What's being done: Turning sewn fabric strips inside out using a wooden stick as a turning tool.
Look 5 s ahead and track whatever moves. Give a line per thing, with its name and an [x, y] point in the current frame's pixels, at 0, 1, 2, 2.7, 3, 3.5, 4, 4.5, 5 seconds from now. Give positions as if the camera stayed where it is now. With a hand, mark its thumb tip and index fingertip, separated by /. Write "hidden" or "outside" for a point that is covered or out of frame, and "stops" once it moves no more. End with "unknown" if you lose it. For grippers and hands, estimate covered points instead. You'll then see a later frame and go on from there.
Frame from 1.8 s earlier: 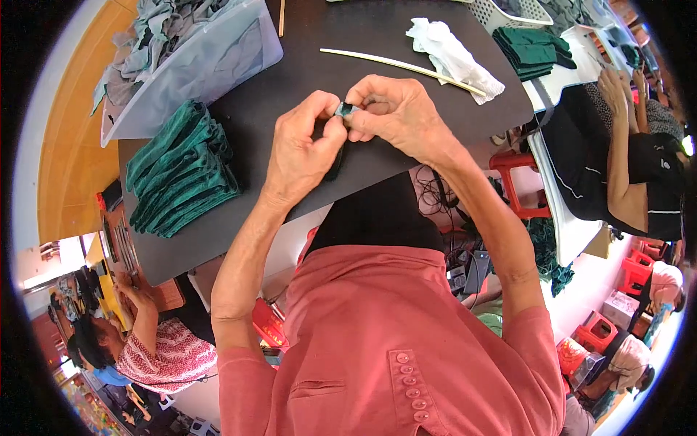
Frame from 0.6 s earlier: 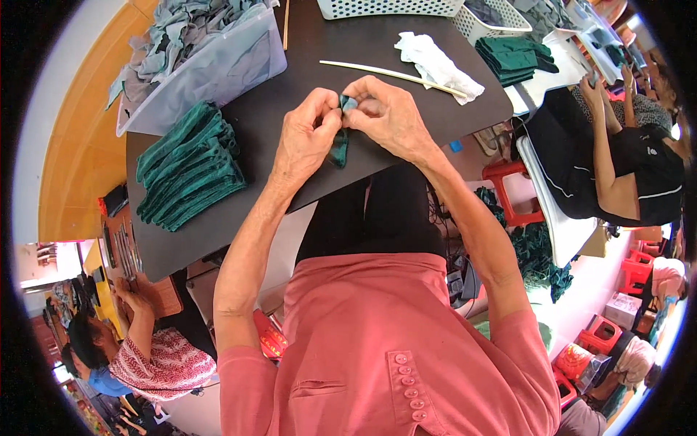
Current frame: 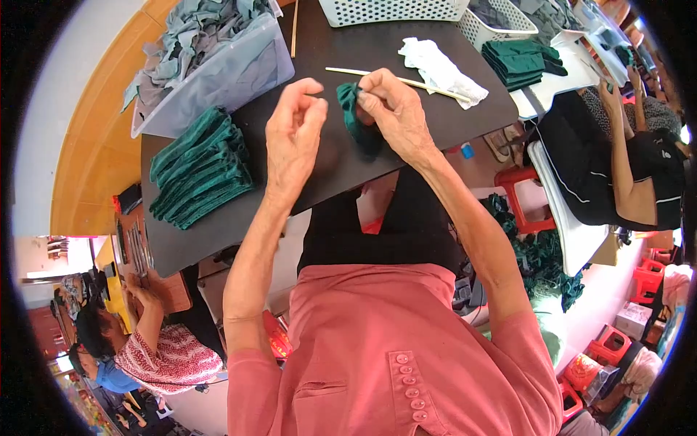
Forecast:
green velvet fabric strip: [354, 114] [361, 126] [359, 115] [346, 112] [375, 139] [362, 132] [345, 147] [338, 177] [345, 191]
left hand: [321, 104]/[321, 93] [330, 125]/[332, 112] [344, 125]/[346, 107] [302, 121]/[315, 85] [296, 150]/[295, 144] [355, 143]/[358, 155] [330, 204]/[322, 165] [329, 204]/[325, 180] [315, 216]/[314, 209]
right hand: [360, 96]/[365, 97] [368, 106]/[367, 107] [371, 117]/[356, 115] [373, 108]/[360, 110] [401, 103]/[391, 111] [370, 105]/[365, 105] [370, 114]/[362, 103] [362, 193]/[342, 165] [372, 183]/[369, 170]

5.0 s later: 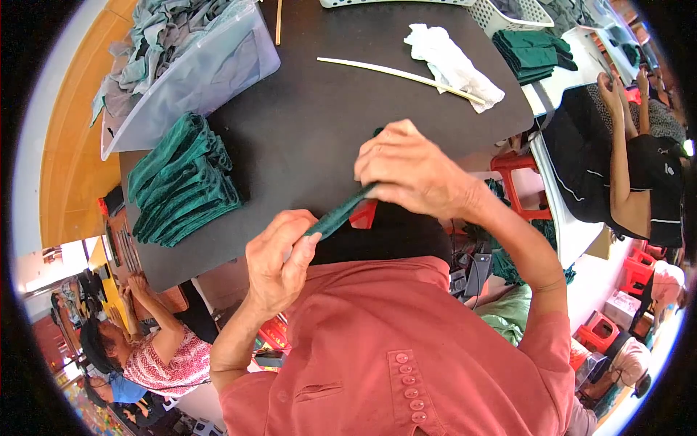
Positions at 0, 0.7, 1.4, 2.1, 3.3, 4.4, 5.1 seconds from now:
green velvet fabric strip: [346, 208] [348, 155] [352, 155] [353, 151] [352, 151] [358, 158] [360, 179]
pale wooden turning stick: [404, 74] [377, 84] [418, 171] [413, 187] hidden hidden hidden
left hand: [314, 236]/[312, 229] [344, 217]/[338, 203] [338, 166]/[349, 136] [337, 172]/[354, 133] [387, 184]/[380, 182] [364, 170]/[342, 195] [344, 154]/[353, 158]
right hand: [376, 197]/[374, 184] [387, 88]/[383, 75] [440, 186]/[433, 174] [417, 195]/[416, 180] [388, 176]/[383, 159] [386, 175]/[383, 171] [386, 182]/[377, 188]

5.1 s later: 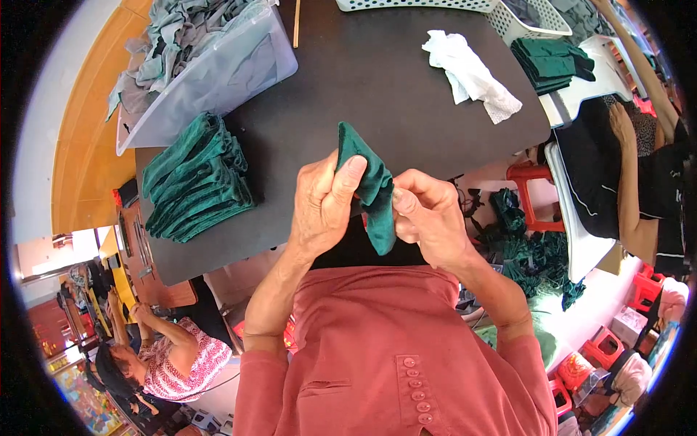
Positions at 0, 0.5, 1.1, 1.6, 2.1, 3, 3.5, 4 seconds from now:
green velvet fabric strip: [372, 185] [368, 175] [367, 180] [367, 191] [381, 197] [383, 232] [392, 230] [387, 196]
left hand: [358, 160]/[367, 164] [340, 159]/[355, 159] [336, 164]/[361, 170] [344, 181]/[360, 181] [363, 189]/[358, 199] [371, 206]/[372, 211] [379, 203]/[378, 208] [377, 196]/[371, 199]
right hand: [398, 190]/[390, 195] [393, 189]/[388, 184] [393, 193]/[386, 192] [389, 199]/[381, 209] [389, 207]/[383, 203] [403, 220]/[397, 249] [416, 221]/[392, 244] [406, 213]/[388, 221]

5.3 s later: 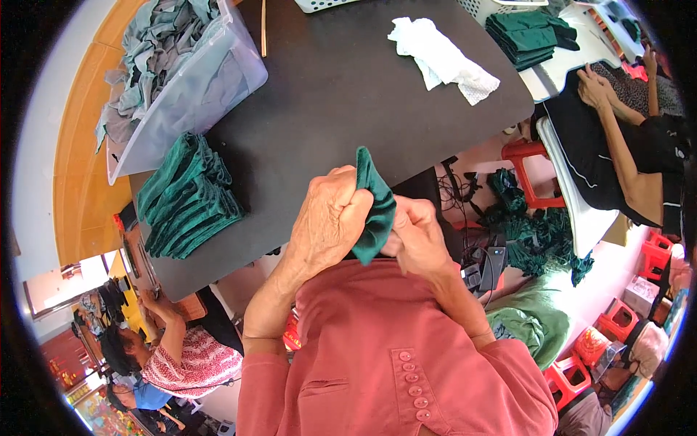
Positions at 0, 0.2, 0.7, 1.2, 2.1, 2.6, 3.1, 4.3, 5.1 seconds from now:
green velvet fabric strip: [377, 205] [378, 196] [384, 196] [372, 186] [378, 188] [391, 199] [405, 168] [383, 170] [375, 186]
left hand: [357, 194]/[358, 198] [359, 193]/[360, 196] [367, 200]/[362, 199] [363, 154]/[341, 172] [387, 118]/[362, 143] [365, 162]/[400, 132] [396, 190]/[398, 170] [384, 190]/[368, 203] [354, 189]/[366, 162]
right hand: [395, 206]/[381, 221] [390, 203]/[383, 220] [391, 209]/[383, 228] [395, 201]/[389, 207] [415, 214]/[421, 202] [417, 198]/[403, 205] [414, 202]/[398, 221] [396, 195]/[394, 198] [388, 201]/[389, 202]

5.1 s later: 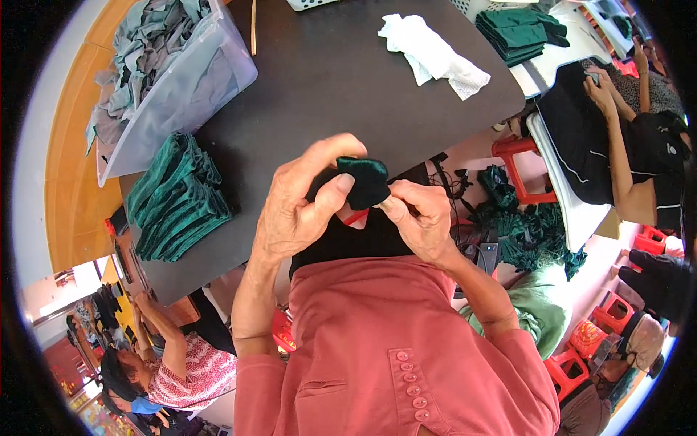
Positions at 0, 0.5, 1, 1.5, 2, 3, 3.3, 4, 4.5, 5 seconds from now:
green velvet fabric strip: [366, 182] [367, 193] [366, 200] [374, 196] [386, 196] [385, 184] [395, 181] [404, 179] [388, 179] [390, 180]
pale wooden turning stick: hidden hidden hidden hidden [391, 268] [399, 265] [401, 264] [409, 218] hidden hidden
left hand: [345, 186]/[357, 158] [344, 188]/[364, 152] [340, 187]/[360, 179] [358, 179]/[360, 187] [362, 190]/[369, 191] [364, 180]/[366, 177] [373, 184]/[372, 187] [371, 178]/[391, 162] [360, 168]/[374, 162] [372, 167]/[371, 164]
right hand: [380, 198]/[381, 199] [383, 206]/[383, 209] [378, 215]/[385, 217] [378, 211]/[376, 219] [391, 215]/[382, 239] [391, 198]/[397, 208] [405, 206]/[394, 241] [428, 197]/[399, 227] [397, 201]/[385, 224] [400, 202]/[387, 223]

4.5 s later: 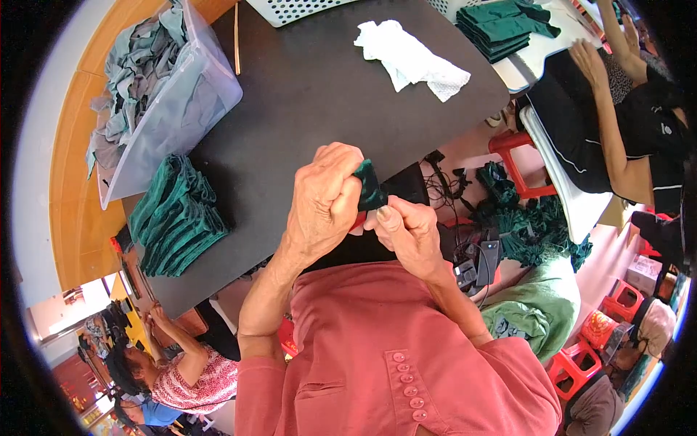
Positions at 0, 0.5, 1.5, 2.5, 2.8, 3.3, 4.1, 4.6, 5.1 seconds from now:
green velvet fabric strip: [370, 187] [372, 188] [398, 175] [351, 173] [369, 194] [351, 184] [346, 198] [332, 188] [313, 175]
pale wooden turning stick: hidden hidden [396, 234] [417, 147] [434, 143] [431, 129] [366, 139] [358, 125] [349, 99]
left hand: [342, 179]/[355, 172] [354, 177]/[352, 174] [364, 191]/[374, 180] [363, 179]/[359, 164] [336, 174]/[341, 162] [340, 171]/[339, 174] [332, 179]/[328, 183] [309, 153]/[309, 176] [307, 157]/[327, 159]
right hand: [382, 208]/[373, 231] [383, 209]/[375, 230] [414, 204]/[389, 236] [372, 172]/[373, 153] [394, 149]/[389, 147] [400, 118]/[392, 116] [327, 159]/[326, 148] [318, 128]/[320, 133] [296, 101]/[304, 101]

